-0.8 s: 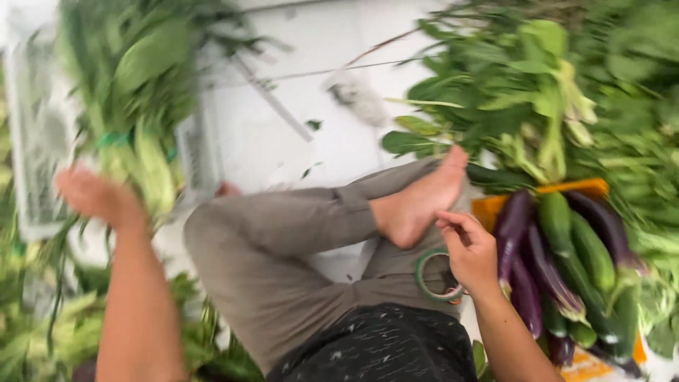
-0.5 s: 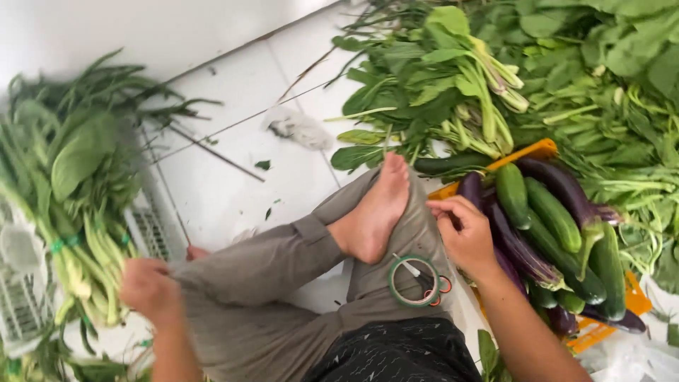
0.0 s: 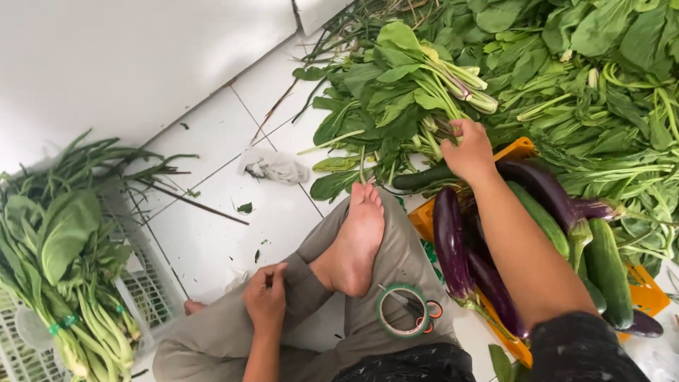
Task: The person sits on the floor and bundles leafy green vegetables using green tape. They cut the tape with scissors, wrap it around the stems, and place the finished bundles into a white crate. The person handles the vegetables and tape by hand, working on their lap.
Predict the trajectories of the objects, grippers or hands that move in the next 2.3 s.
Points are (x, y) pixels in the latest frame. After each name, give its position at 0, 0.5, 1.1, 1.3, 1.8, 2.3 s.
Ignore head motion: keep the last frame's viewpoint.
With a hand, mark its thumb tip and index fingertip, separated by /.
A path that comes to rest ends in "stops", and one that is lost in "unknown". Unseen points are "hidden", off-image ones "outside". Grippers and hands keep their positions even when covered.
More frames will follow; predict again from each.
leafy green stalk with pale stem: (438, 93) (445, 79) (439, 73) (425, 75) (173, 208) (182, 345)
left hand: (279, 267)/(281, 268) (291, 249)/(274, 236) (290, 249)/(289, 244) (287, 250)/(289, 252) (277, 263)/(275, 246) (238, 304)/(241, 297)
right hand: (445, 146)/(454, 128) (447, 124)/(468, 108) (445, 117)/(459, 112) (426, 100)/(426, 101) (294, 233)/(286, 215) (304, 296)/(297, 274)

